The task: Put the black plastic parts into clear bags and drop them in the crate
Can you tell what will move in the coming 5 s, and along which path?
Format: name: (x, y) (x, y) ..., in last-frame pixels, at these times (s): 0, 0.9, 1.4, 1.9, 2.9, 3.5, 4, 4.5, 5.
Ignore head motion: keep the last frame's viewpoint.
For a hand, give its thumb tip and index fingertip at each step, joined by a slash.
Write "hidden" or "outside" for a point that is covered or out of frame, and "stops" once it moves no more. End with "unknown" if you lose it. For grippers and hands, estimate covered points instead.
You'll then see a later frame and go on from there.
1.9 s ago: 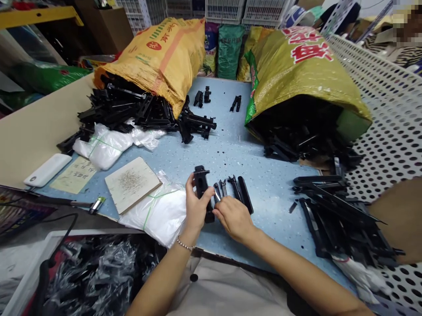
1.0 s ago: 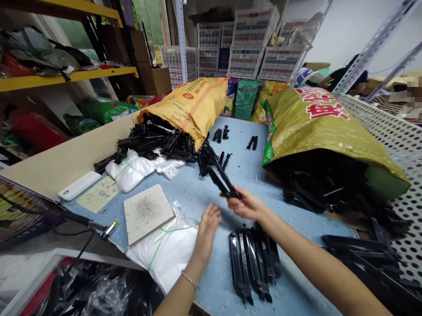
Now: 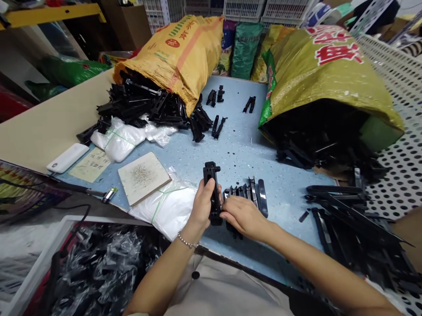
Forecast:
black plastic folding part: (218, 126) (222, 129) (224, 195) (219, 212) (223, 269) (222, 215) (194, 201) (187, 192) (187, 194)
black plastic folding part: (212, 191) (225, 210) (231, 204) stops
clear plastic bag: hidden hidden hidden hidden hidden (185, 215) (181, 218) (177, 220) (176, 220)
left hand: (213, 181)/(214, 186) (222, 199)/(213, 187) (229, 188)/(227, 184) (218, 197)/(219, 193) (223, 238)/(228, 268) (184, 214)/(178, 218) (183, 215)/(179, 216) (175, 214)/(170, 211) (167, 215)/(175, 214)
right hand: (223, 216)/(227, 216) (220, 137)/(219, 133) (235, 183)/(233, 180) (223, 240)/(226, 235) (235, 275)/(227, 247) (229, 228)/(222, 224) (209, 209)/(198, 213) (199, 199)/(192, 201) (201, 200)/(190, 204)

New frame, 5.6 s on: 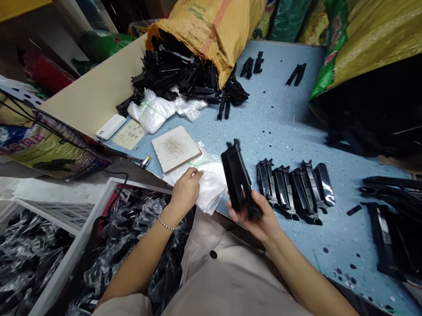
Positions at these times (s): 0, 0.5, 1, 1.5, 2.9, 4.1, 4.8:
black plastic folding part: (239, 179) (226, 189) (174, 246) hidden hidden hidden hidden
black plastic folding part: (266, 182) (266, 182) (266, 182) (254, 185) (243, 173) (233, 164) (232, 164)
clear plastic bag: (210, 185) (217, 183) (170, 251) hidden hidden hidden hidden
left hand: (195, 182)/(202, 171) (206, 202)/(221, 182) (178, 245)/(187, 232) (173, 244)/(168, 250) (216, 188)/(209, 189) (209, 187)/(206, 186) (197, 188)/(203, 183)
right hand: (246, 192)/(230, 199) (235, 191)/(221, 205) (241, 207)/(224, 197) (267, 169)/(251, 168) (243, 189)/(235, 188) (231, 179)/(227, 178) (229, 178)/(224, 178)

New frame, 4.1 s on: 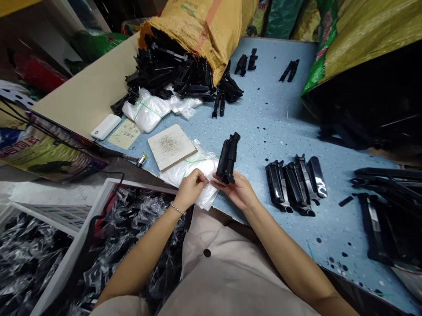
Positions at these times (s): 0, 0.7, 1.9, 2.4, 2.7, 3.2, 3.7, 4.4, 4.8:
black plastic folding part: (228, 159) (226, 159) (214, 191) (163, 263) hidden hidden hidden hidden hidden
black plastic folding part: (278, 185) (278, 185) (278, 185) (278, 185) (272, 194) (255, 180) (243, 169) (232, 168) (220, 182)
clear plastic bag: (208, 185) (207, 184) (214, 186) (161, 262) hidden hidden hidden hidden hidden
clear plastic bag: hidden hidden hidden hidden hidden (214, 187) (211, 186) (207, 184) (216, 177)
left hand: (205, 184)/(202, 182) (193, 184)/(199, 179) (211, 227)/(234, 214) (167, 270)/(172, 263) unknown
right hand: (225, 174)/(222, 173) (224, 174)/(219, 174) (222, 200)/(222, 203) (259, 185)/(243, 177) (275, 177)/(261, 178) (261, 189)/(257, 182) (240, 183)/(232, 183) (230, 183)/(223, 185) (218, 195)/(217, 199)

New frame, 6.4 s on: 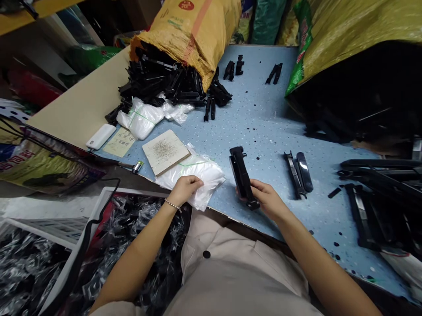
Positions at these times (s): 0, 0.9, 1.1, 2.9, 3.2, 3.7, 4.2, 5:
black plastic folding part: (243, 177) (220, 200) (217, 194) hidden hidden hidden hidden hidden
black plastic folding part: (299, 174) (299, 174) (299, 174) (298, 176) (271, 180) (268, 186) (260, 186) (227, 201)
left hand: (204, 184)/(201, 189) (189, 184)/(197, 170) (192, 193)/(203, 173) (187, 225)/(181, 234) (209, 189)/(206, 191) (210, 190)/(204, 185) (209, 187)/(204, 190) (205, 186)/(198, 180)
right hand: (246, 188)/(239, 188) (227, 208)/(217, 216) (221, 202)/(213, 209) (313, 168)/(291, 161) (289, 186)/(288, 183) (280, 189)/(277, 190) (271, 193)/(269, 194) (240, 209)/(235, 212)

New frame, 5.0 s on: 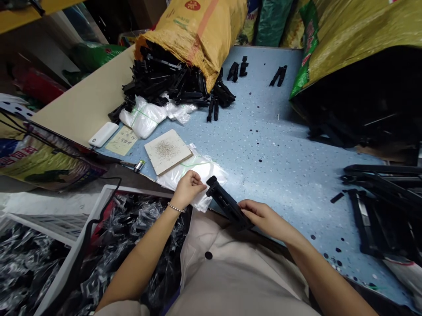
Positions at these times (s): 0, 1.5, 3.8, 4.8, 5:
black plastic folding part: (228, 203) (220, 201) hidden hidden hidden
black plastic folding part: hidden hidden (314, 134) (257, 178) (254, 172)
black plastic folding part: hidden hidden (345, 134) (304, 161) (304, 161)
left hand: (206, 187)/(199, 181) (195, 190)/(205, 175) unknown
right hand: (241, 211)/(236, 214) (226, 205)/(226, 210) (306, 138)/(309, 130) (271, 167)/(267, 178) (261, 199)/(258, 194)

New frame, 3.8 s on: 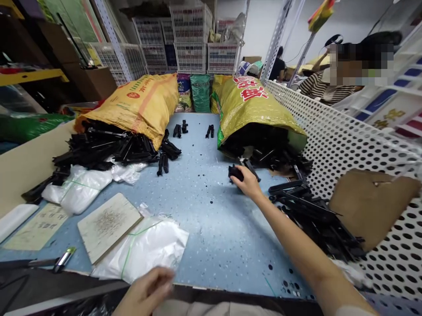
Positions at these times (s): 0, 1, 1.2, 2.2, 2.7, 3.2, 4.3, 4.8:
black plastic folding part: (236, 173) (202, 225) (197, 221) (212, 215) stops
black plastic folding part: (251, 170) (227, 201) (227, 201) (214, 231) (199, 225) (196, 230) (192, 221) (198, 219)
right hand: (232, 177)/(234, 170) (213, 210)/(216, 219) (209, 248)/(211, 241) (226, 221)/(226, 211) (212, 254)/(212, 240) (208, 259)/(209, 254) (201, 237)/(205, 252) (232, 183)/(228, 182)

